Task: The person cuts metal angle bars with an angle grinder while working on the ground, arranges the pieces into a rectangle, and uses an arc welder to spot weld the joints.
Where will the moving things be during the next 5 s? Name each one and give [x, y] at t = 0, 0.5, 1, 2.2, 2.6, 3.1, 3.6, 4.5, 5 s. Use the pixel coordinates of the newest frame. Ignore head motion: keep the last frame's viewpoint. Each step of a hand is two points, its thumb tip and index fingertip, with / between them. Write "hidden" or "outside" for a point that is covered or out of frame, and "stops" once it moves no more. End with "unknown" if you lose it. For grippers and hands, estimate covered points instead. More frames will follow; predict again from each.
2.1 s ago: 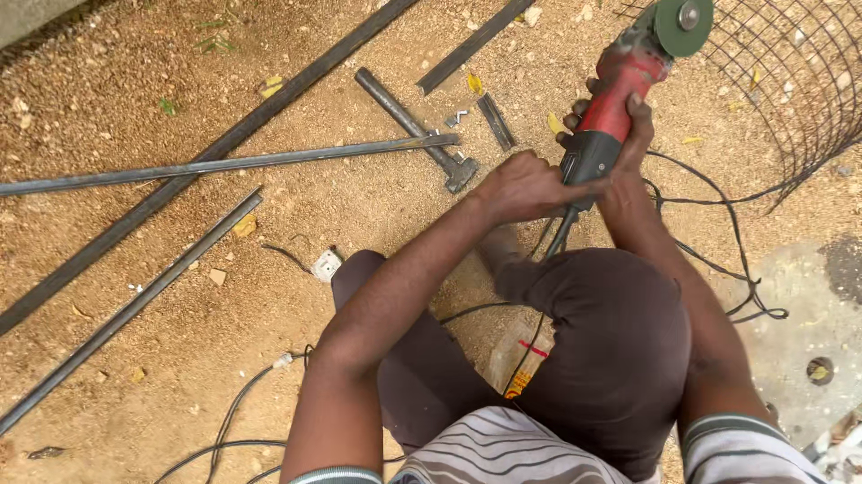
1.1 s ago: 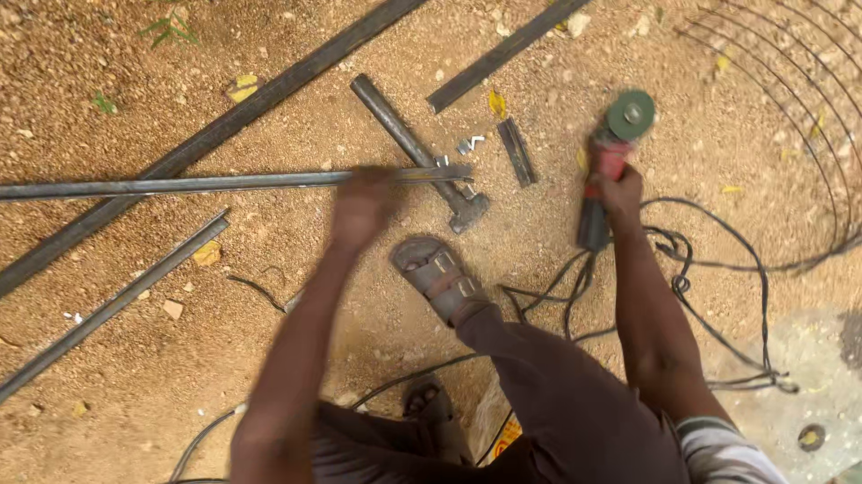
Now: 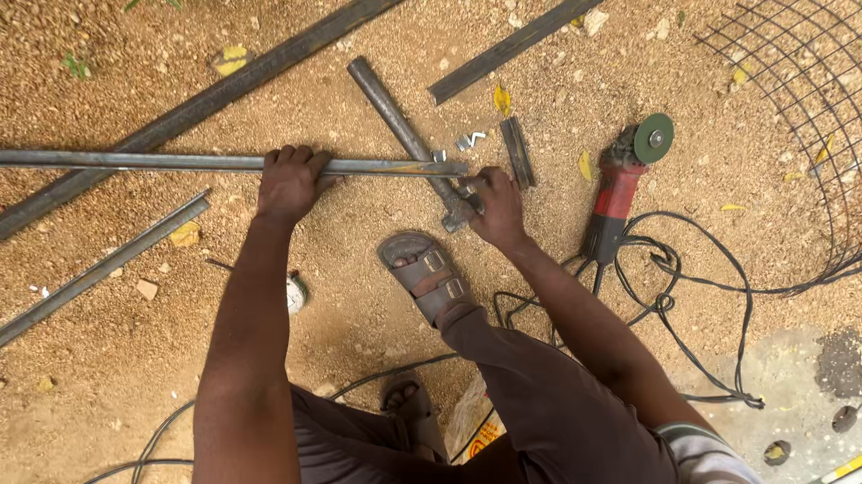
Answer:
light grey angle bar: [234, 163] [228, 162] [236, 182] [115, 319] stops
long dark angle bar: [195, 110] [195, 110] [195, 110] [195, 110] [288, 62] [339, 33] [357, 74] [355, 175] [347, 193]
dark flat-looking angle bar: [512, 48] [512, 48] [512, 48] [512, 48] [580, 9] [599, 4] outside [591, 3] [527, 34]
left hand: [339, 181]/[328, 154] [336, 177]/[325, 149] [323, 193]/[306, 173] [235, 171]/[193, 128] [287, 115]/[260, 61] [280, 81]/[256, 64] [258, 127]/[258, 131] [267, 240]/[260, 238] [336, 265]/[314, 243]
right hand: [464, 206]/[468, 181] [486, 148]/[498, 109] [377, 182]/[363, 165] [447, 155]/[450, 128] [482, 92]/[460, 75] [483, 96]/[467, 79] [547, 3]/outside [584, 5]/[580, 6] [406, 204]/[399, 193]

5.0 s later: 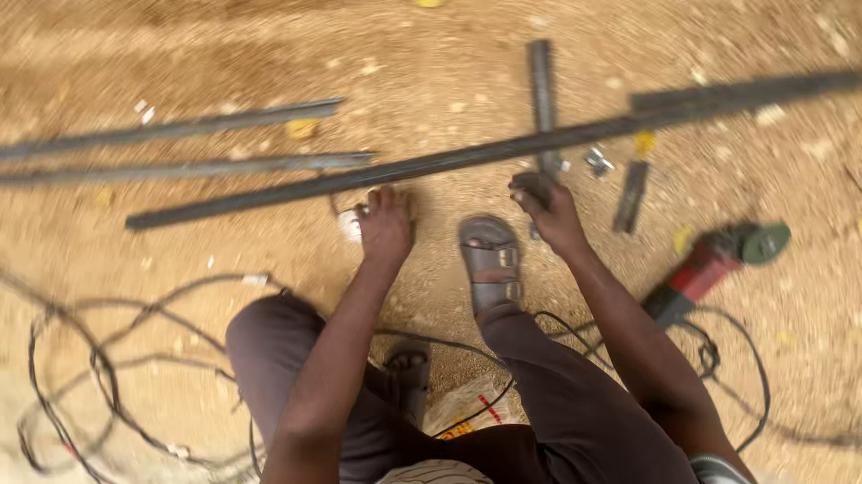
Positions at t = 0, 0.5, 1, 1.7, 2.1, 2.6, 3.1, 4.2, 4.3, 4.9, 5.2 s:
white and green tape measure: [353, 225] [440, 202] [505, 187] [513, 168] [592, 152] [623, 147] [629, 140] [620, 141] [619, 137] [615, 154] [512, 226]
left hand: [416, 218]/[407, 189] [435, 214]/[418, 183] [191, 193]/[203, 191] [225, 211]/[229, 211] [204, 209]/[190, 219] [486, 215]/[491, 197] [505, 199]/[499, 191] [510, 151]/[521, 149] [512, 144]/[515, 142] [437, 165]/[424, 144] [434, 172]/[417, 156]
right hand: [518, 195]/[514, 181] [444, 193]/[443, 173] [498, 198]/[499, 172] [497, 181]/[489, 170] [603, 159]/[577, 145] [633, 155]/[602, 141] [638, 153]/[617, 137] [634, 155]/[618, 136] [634, 154]/[616, 135] [636, 152]/[609, 132] [523, 222]/[493, 209]

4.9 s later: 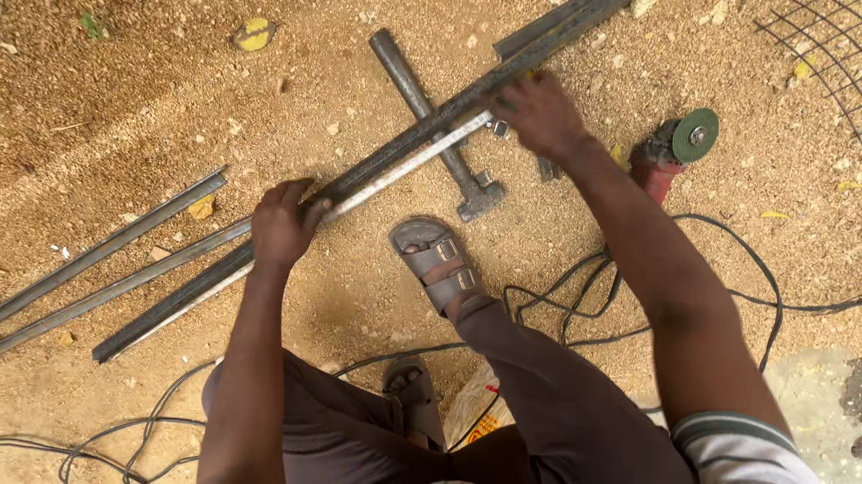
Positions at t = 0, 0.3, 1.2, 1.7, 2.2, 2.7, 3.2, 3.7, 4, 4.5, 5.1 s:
red angle grinder: [660, 167] [660, 167] [653, 184] [658, 163] [584, 127] [530, 155] [519, 154] [519, 153] [519, 152] [513, 149] [500, 118]
long dark angle bar: [361, 175] [356, 177] [359, 168] [369, 165] [369, 165] [361, 162] [346, 169] [338, 174] [340, 174] [375, 160] [397, 136]
white and green tape measure: [509, 110] [441, 219] [377, 256] stops
left hand: [327, 198]/[307, 182] [335, 201]/[318, 191] [363, 180]/[346, 174] [455, 214]/[437, 176] [542, 235]/[527, 192] [370, 168]/[353, 171] [371, 165]/[357, 171] [370, 165]/[358, 171] [372, 167]/[358, 171] [376, 168]/[356, 166] [371, 169]/[352, 162]
right hand: [516, 105]/[482, 97] [436, 217]/[402, 216] [628, 209]/[643, 202] [637, 191]/[637, 181] [557, 159]/[588, 116] [525, 196]/[558, 121] [516, 197]/[543, 123] [518, 195]/[544, 119] [519, 194]/[545, 121] [514, 196]/[542, 118] [511, 172]/[533, 99]

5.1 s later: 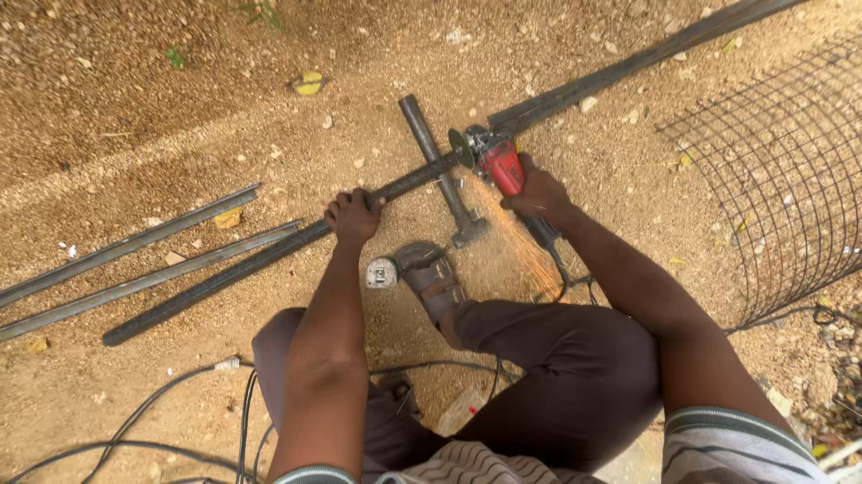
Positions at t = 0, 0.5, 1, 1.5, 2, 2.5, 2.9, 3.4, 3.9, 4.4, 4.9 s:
red angle grinder: [501, 167] [503, 172] [506, 177] [505, 176] [507, 178] [506, 176] [506, 177] [503, 173] [503, 169] [509, 186] [507, 184]
long dark angle bar: [438, 168] [425, 172] [418, 179] [411, 181] [409, 185] [406, 184] [409, 183] [415, 179] [417, 177] [412, 183] [408, 184]
right hand: [505, 207]/[520, 157] [507, 212]/[524, 162] [508, 215]/[524, 167] [506, 215]/[524, 167] [508, 216]/[524, 173] [510, 215]/[521, 170] [508, 215]/[523, 168] [505, 212]/[520, 166] [505, 209]/[519, 163] [511, 224]/[529, 177] [506, 223]/[526, 173]

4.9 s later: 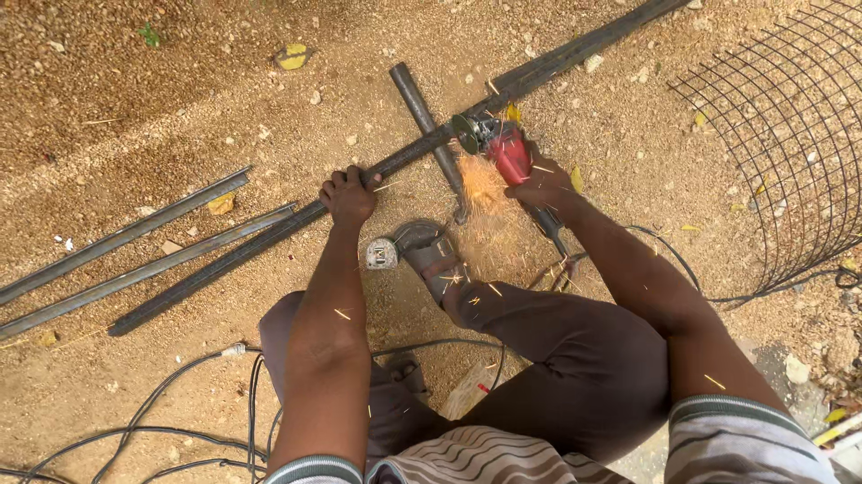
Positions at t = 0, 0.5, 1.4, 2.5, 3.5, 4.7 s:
red angle grinder: [508, 155] [508, 155] [506, 159] [516, 158] [509, 154] [583, 161]
long dark angle bar: [400, 159] [401, 158] [401, 159] [389, 167] [401, 165] [576, 87]
left hand: [379, 178]/[359, 173] [379, 178]/[360, 174] [379, 177]/[358, 173] [378, 178]/[370, 170] [375, 182]/[367, 176] [521, 240]/[534, 200]
right hand: [508, 196]/[528, 142] [510, 196]/[529, 144] [509, 195]/[523, 145] [513, 193]/[531, 141] [507, 191]/[529, 138] [561, 192]/[573, 166]

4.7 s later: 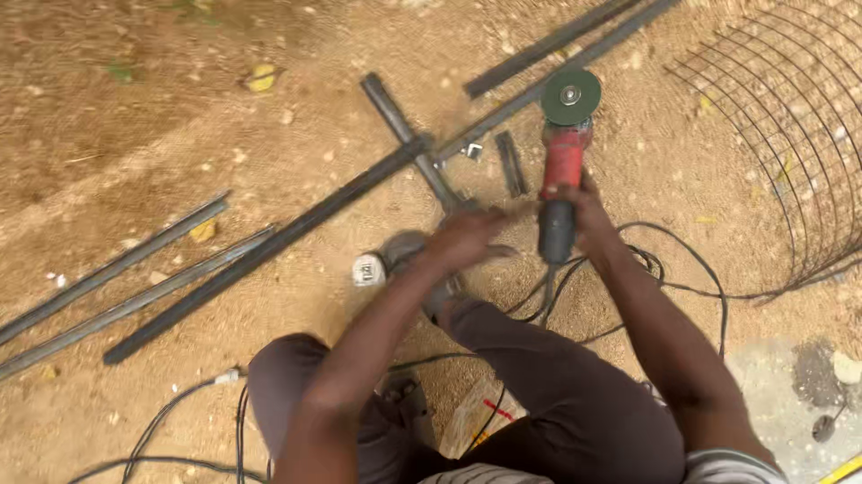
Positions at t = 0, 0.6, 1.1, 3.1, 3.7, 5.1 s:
red angle grinder: [564, 161] [578, 175] [591, 177] [580, 200] [580, 200] hidden
long dark angle bar: [552, 81] [552, 81] [552, 81] [552, 81] [386, 211] [403, 173]
shorter dark angle bar: [269, 247] [269, 247] [269, 247] [83, 296] [273, 272] [276, 260]
left hand: [507, 250]/[517, 206] [534, 271]/[564, 245] [539, 267]/[576, 252] [101, 318]/[72, 306] [328, 251]/[316, 224] [123, 324]/[120, 318]
right hand: [549, 195]/[563, 166] [563, 201]/[546, 196] [582, 198]/[568, 182] [344, 271]/[342, 270] [370, 228]/[350, 206] [345, 231]/[322, 215]

